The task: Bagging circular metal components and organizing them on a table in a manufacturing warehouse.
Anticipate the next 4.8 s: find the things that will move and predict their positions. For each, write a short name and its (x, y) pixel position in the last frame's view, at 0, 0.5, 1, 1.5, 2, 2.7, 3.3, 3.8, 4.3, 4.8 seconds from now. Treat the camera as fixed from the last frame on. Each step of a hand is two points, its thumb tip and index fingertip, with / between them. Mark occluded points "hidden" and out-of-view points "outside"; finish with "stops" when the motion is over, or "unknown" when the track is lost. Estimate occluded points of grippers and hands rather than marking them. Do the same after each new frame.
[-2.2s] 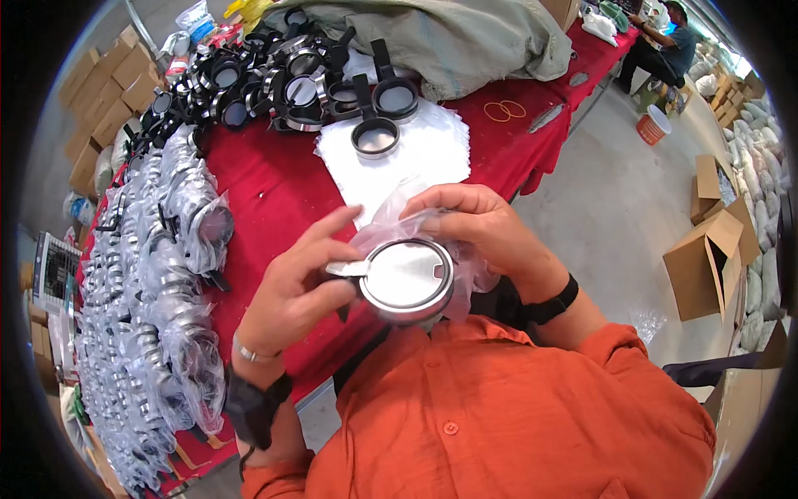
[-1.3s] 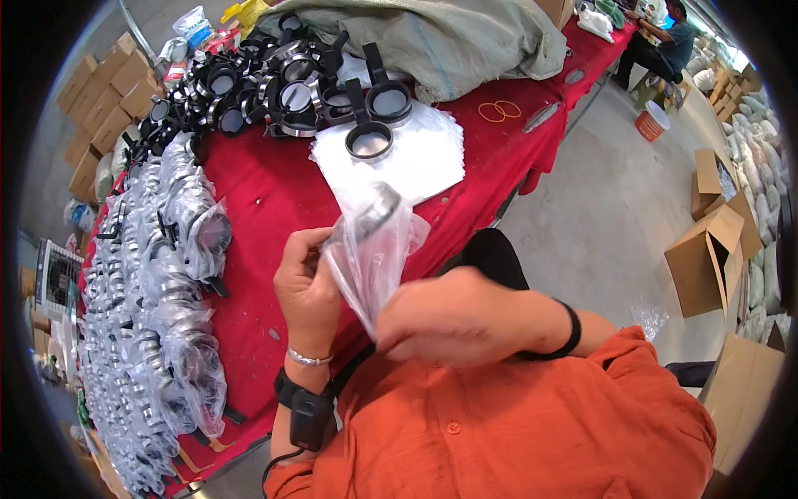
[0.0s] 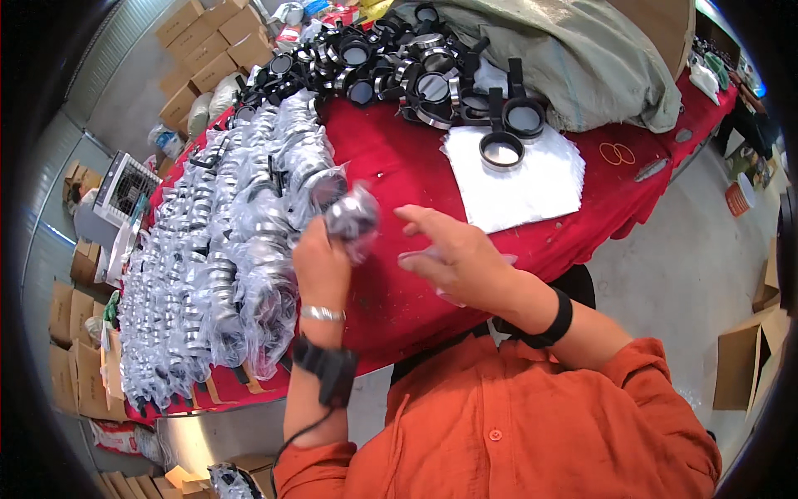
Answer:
round steel lid with black handle: (353, 215) (334, 202) stops
round steel lid with black handle: hidden hidden (440, 113) (440, 113) (440, 113) (440, 113) (440, 113) (440, 113) (445, 163) (450, 229)
clear plastic bag: (350, 221) (332, 206) (330, 214) stops
clear plastic bag: (449, 277) (522, 234) (513, 265) (519, 251) (566, 221) (549, 229) (545, 243) (562, 234) (553, 240) (556, 243)
left hand: (334, 232)/(328, 222) (343, 215)/(320, 193) (451, 213)/(452, 212) (503, 237)/(491, 248) (430, 127)/(422, 125) (441, 95)/(449, 98) (284, 449)/(343, 480) (386, 167)/(384, 150) (453, 201)/(447, 197) (421, 247)/(426, 215)
right hand: (411, 255)/(405, 217) (536, 175)/(513, 172) (542, 228)/(531, 224) (545, 223)/(540, 246) (599, 198)/(578, 198) (581, 209)/(567, 215) (571, 227)/(560, 236) (591, 212)/(581, 220) (595, 225)/(586, 236) (599, 222)/(584, 227)

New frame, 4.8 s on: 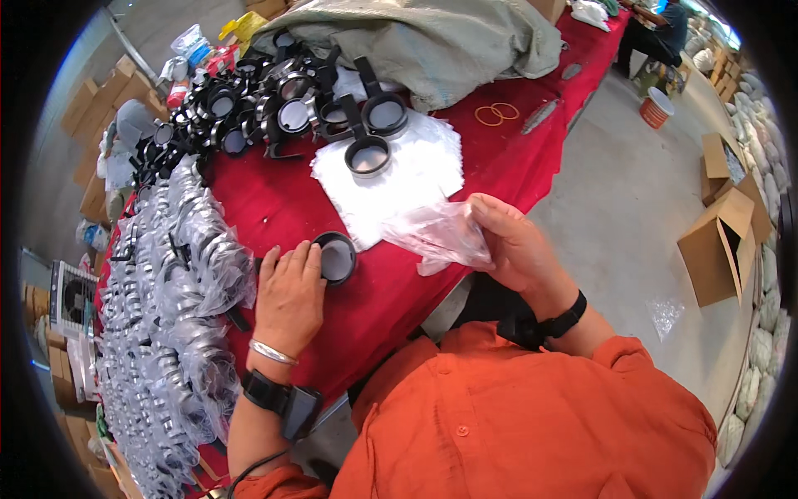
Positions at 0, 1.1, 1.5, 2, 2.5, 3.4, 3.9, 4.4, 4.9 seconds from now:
round steel lid with black handle: (333, 257) (434, 301) (410, 287) (409, 283) (380, 261) (351, 311) (243, 279) (233, 281) (239, 292)
clear plastic bag: (440, 236) (391, 253) (390, 262) (415, 277) (376, 287) (351, 319) (247, 281) (235, 284) (239, 298)
left hand: (319, 281)/(313, 248) (394, 322)/(380, 282) (375, 310)/(363, 293) (374, 301)/(366, 274) (361, 285)/(345, 258) (351, 324)/(334, 303) (234, 298)/(205, 273) (261, 300)/(224, 287) (304, 181)/(296, 149)
right hand: (482, 197)/(466, 208) (435, 228)/(422, 242) (433, 246)/(426, 252) (442, 249)/(427, 254) (398, 395)/(387, 394) (369, 303)/(355, 287) (367, 318)/(360, 305) (372, 311)/(365, 305) (381, 276)/(376, 268)

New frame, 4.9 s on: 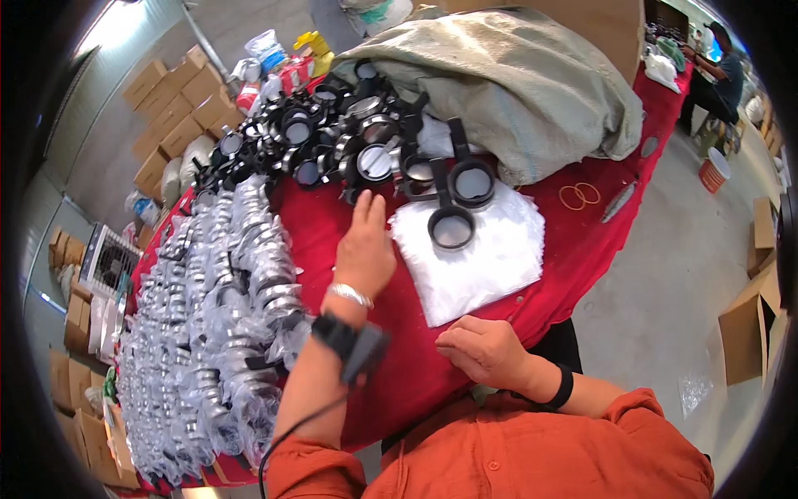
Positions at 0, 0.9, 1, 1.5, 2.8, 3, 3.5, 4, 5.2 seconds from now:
clear plastic bag: hidden hidden hidden hidden (467, 350) (453, 357) (457, 354) (445, 360) (497, 350)
clear plastic bag: hidden hidden hidden hidden hidden (529, 344) (520, 386) (509, 389) (542, 397)
left hand: (381, 236)/(377, 202) (412, 334)/(405, 322) (415, 336)/(410, 328) (422, 345)/(425, 336) (463, 345)/(452, 335) (414, 328)/(423, 332) (443, 343)/(432, 345) (426, 342)/(413, 363) (360, 302)/(359, 294)
right hand: (447, 350)/(445, 343) (469, 274)/(472, 269) (464, 282)/(467, 275) (479, 276)/(478, 274) (476, 332)/(473, 338) (526, 298)/(519, 284) (471, 348)/(465, 326) (499, 318)/(500, 341) (541, 327)/(536, 326)

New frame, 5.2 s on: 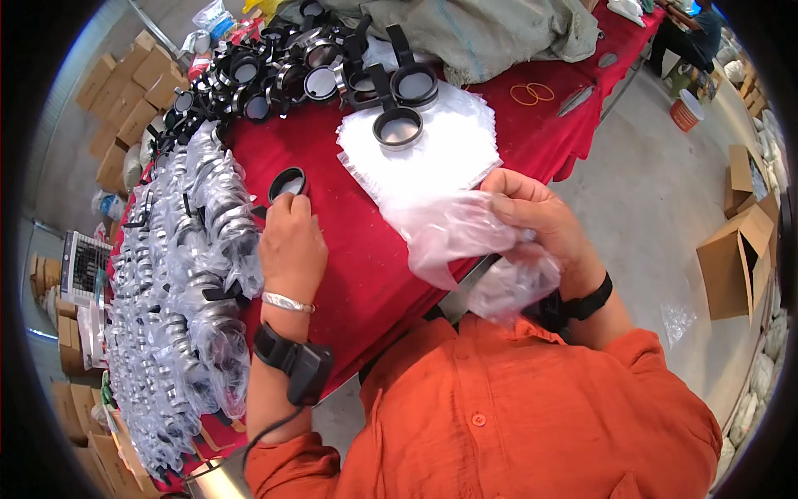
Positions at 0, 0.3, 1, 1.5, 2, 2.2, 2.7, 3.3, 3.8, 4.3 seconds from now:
round steel lid with black handle: (288, 188) (272, 191) (352, 191) (303, 222) (383, 238) (408, 265) (413, 222) (374, 223) (367, 223) (402, 231)
clear plastic bag: (451, 232) (439, 214) (405, 230) (375, 221) (430, 223) (397, 228) (402, 236) (361, 214) (349, 253) (388, 258)
clear plastic bag: (512, 284) (494, 282) (458, 285) (443, 286) (463, 272) (476, 272) (465, 307) hidden hidden hidden
left hand: (308, 216)/(306, 207) (275, 215)/(277, 197) (333, 247)/(368, 217) (306, 271)/(332, 241) (376, 286)/(371, 252) (381, 304)/(385, 261) (389, 260)/(379, 245) (354, 261)/(361, 252) (335, 262)/(330, 247) (338, 277)/(338, 260)
right hand: (497, 202)/(492, 202) (467, 213)/(468, 208) (432, 220)/(424, 202) (417, 195)/(427, 206) (443, 191)/(431, 195) (437, 210)/(425, 213) (412, 254)/(424, 251) (409, 237)/(424, 207) (392, 334)/(399, 321) (433, 219)/(413, 196)

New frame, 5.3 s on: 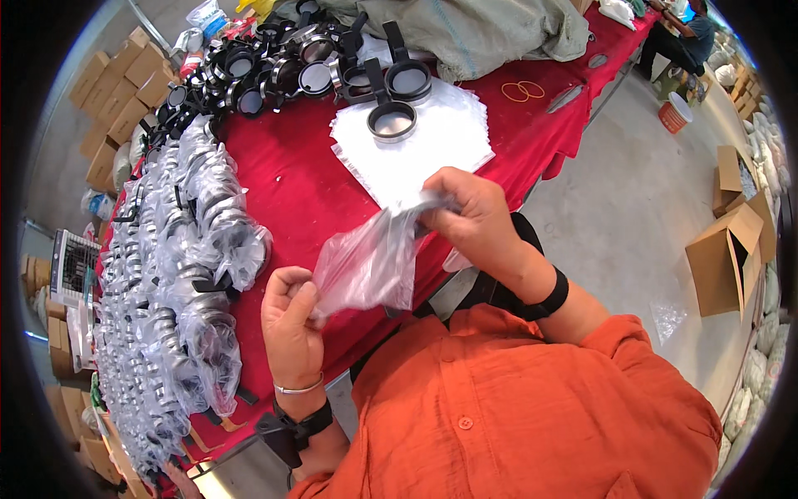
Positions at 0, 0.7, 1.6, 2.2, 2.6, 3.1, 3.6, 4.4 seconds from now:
round steel lid with black handle: (249, 249) (249, 249) (249, 244) (247, 251) (235, 254) (260, 265) (232, 232) (232, 232)
round steel lid with black handle: (421, 210) (342, 269) (280, 307) (279, 301) (295, 322) (288, 304) (251, 247) (239, 250)
clear plastic bag: (247, 257) (247, 257) (245, 258) (235, 255) (218, 267) (245, 276) (225, 239) (225, 239)
clear plastic bag: (370, 262) (323, 285) (280, 307) (276, 301) (287, 319) (282, 306) (250, 251) (237, 260)
clear plastic bag: (456, 259) (399, 309) (329, 260) (324, 232) (316, 248) (327, 249) (328, 240) (338, 236)
left hand: (310, 284)/(302, 274) (334, 291)/(317, 273) (259, 330)/(247, 305) (258, 324)/(245, 301) (271, 336)/(259, 314) (267, 329)/(254, 305) (243, 270)/(220, 258) (304, 249)/(289, 236)
right hand: (416, 216)/(422, 202) (350, 281)/(351, 255) (282, 259)/(274, 251) (242, 232)/(260, 238) (251, 256)/(241, 242) (254, 234)/(263, 251) (256, 222)/(268, 223) (286, 152)/(277, 183)

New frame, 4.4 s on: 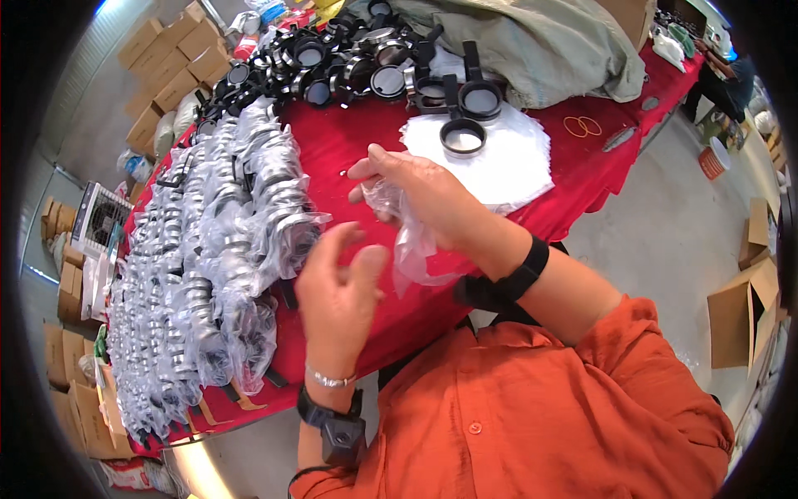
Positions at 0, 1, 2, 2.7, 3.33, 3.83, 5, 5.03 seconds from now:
clear plastic bag: (409, 240) (492, 242) (496, 261) (456, 233) (467, 243) (464, 259) (521, 216) (524, 219)
left hand: (377, 247)/(358, 232) (445, 201)/(444, 215) (461, 248)/(461, 251) (398, 304)/(371, 281) (409, 313)/(381, 289) (421, 340)/(390, 303) (286, 130)/(280, 132) (284, 128)/(278, 131)
right hand: (372, 152)/(354, 179) (503, 217)/(509, 225) (509, 243)/(500, 241) (477, 235)/(472, 220) (496, 250)/(489, 228) (494, 260)/(483, 242) (538, 195)/(531, 197) (541, 197)/(534, 199)

